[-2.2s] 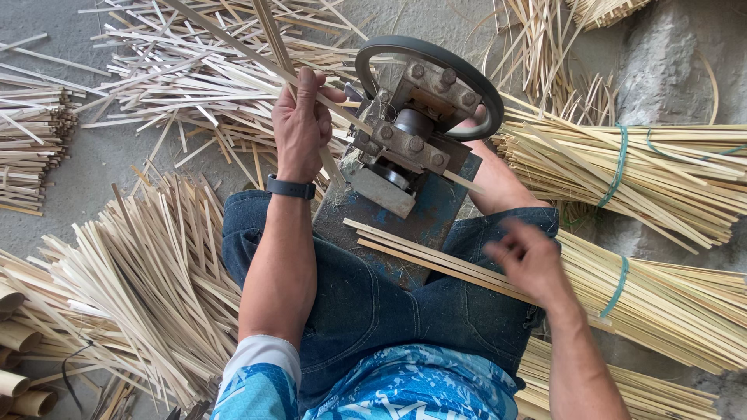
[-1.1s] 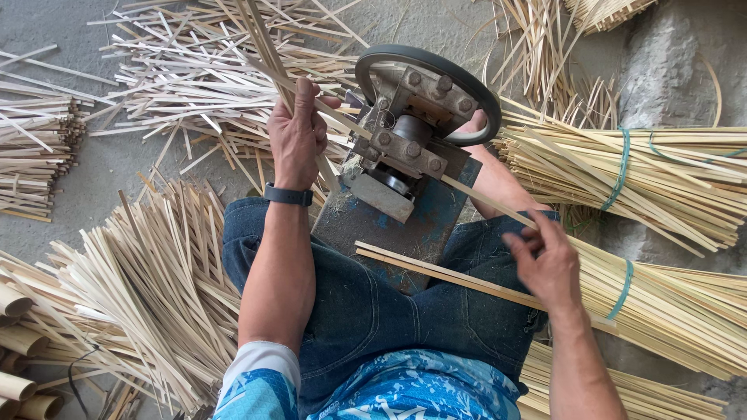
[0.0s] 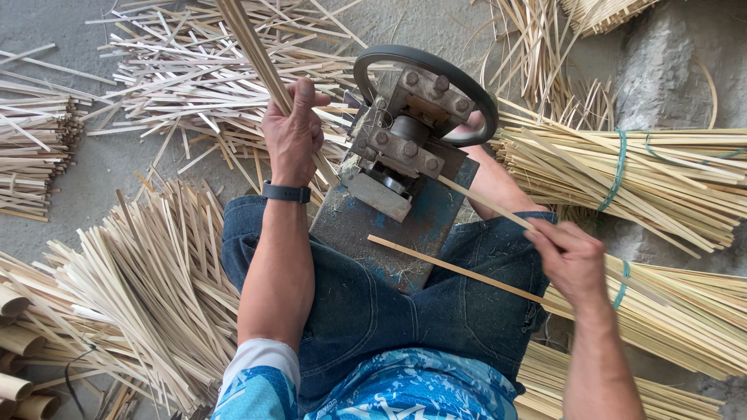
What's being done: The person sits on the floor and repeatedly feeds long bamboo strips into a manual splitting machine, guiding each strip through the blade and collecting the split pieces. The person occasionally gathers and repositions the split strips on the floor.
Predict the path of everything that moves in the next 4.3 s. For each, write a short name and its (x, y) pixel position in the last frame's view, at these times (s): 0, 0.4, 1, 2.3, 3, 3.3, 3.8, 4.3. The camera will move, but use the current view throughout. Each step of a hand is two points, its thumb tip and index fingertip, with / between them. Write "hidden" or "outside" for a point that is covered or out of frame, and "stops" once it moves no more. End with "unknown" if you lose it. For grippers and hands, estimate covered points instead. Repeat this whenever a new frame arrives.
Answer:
handful of bamboo strips: (271, 79) (285, 77) (255, 76) (137, 145) (146, 319) hidden hidden hidden
thin bamboo strip: hidden (325, 108) (552, 236) hidden hidden hidden hidden hidden
left hand: (300, 83)/(310, 89) (305, 83)/(322, 93) (270, 81)/(292, 88) (138, 125)/(172, 124) (181, 314)/(165, 328) (200, 316)/(157, 329) (122, 180)/(125, 148) outside
right hand: (529, 233)/(529, 223) (480, 282)/(484, 271) (553, 242)/(558, 232) (452, 211)/(419, 219) (511, 203)/(481, 207) (593, 155)/(548, 152) (677, 74)/(612, 49) outside

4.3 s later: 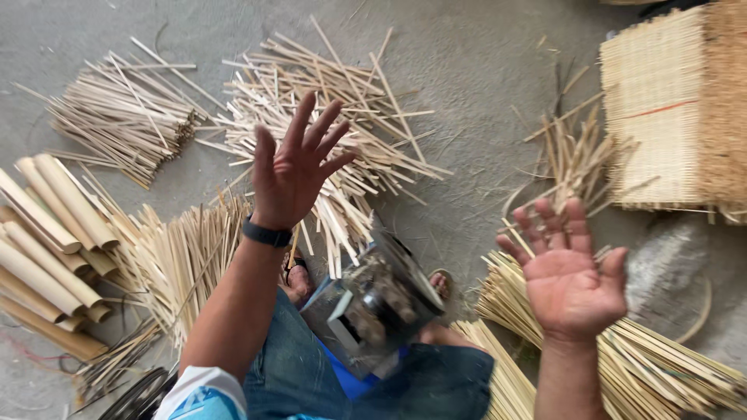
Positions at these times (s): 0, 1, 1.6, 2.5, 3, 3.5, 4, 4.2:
loose bunch of split bamboo strips: (321, 128) (321, 128) (321, 128) (321, 128) (310, 132) (306, 132) stops
left hand: (253, 127)/(312, 92) outside/(88, 100) (283, 55)/(281, 80) (342, 73)/(337, 107) (354, 83)/(336, 128) (338, 93)/(322, 107) (306, 125)/(263, 173) (326, 127)/(285, 160)
right hand: (628, 242)/(572, 196) outside outside/(679, 1) (362, 79)/(380, 83) (331, 59)/(336, 59) (344, 91)/(338, 93) (340, 89)/(339, 87) (314, 70)/(328, 82)

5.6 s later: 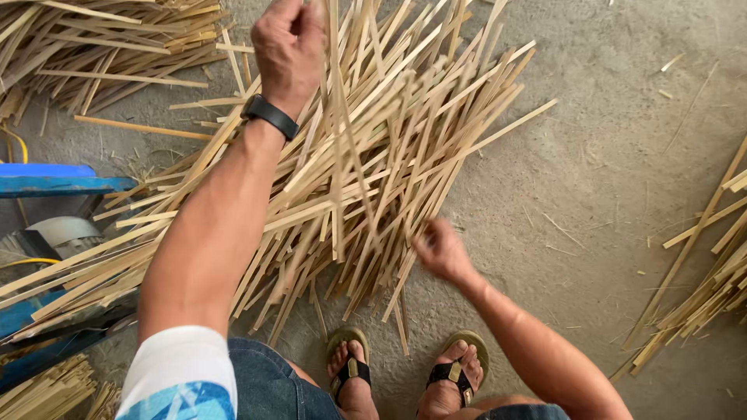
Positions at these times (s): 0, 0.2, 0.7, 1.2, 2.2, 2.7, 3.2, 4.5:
loose bunch of split bamboo strips: (356, 152) (357, 161) (353, 160) (355, 164) (397, 160) (403, 164) (408, 181) (415, 176)
long thin bamboo sliver: hidden hidden hidden hidden (324, 257) (312, 270) (416, 233) (305, 295)
left hand: outside (414, 36)/(406, 71) (385, 176)/(384, 179) (352, 209)/(303, 109) (404, 205)/(385, 168) (382, 176)/(361, 154) (425, 226)/(422, 219) (407, 221)/(376, 184)
right hand: (395, 230)/(406, 217) (415, 169)/(430, 168) (493, 151)/(499, 147) (426, 173)/(427, 190) (454, 129)/(458, 150) (444, 162)/(444, 166) (540, 159)/(551, 153) (419, 176)/(425, 190)

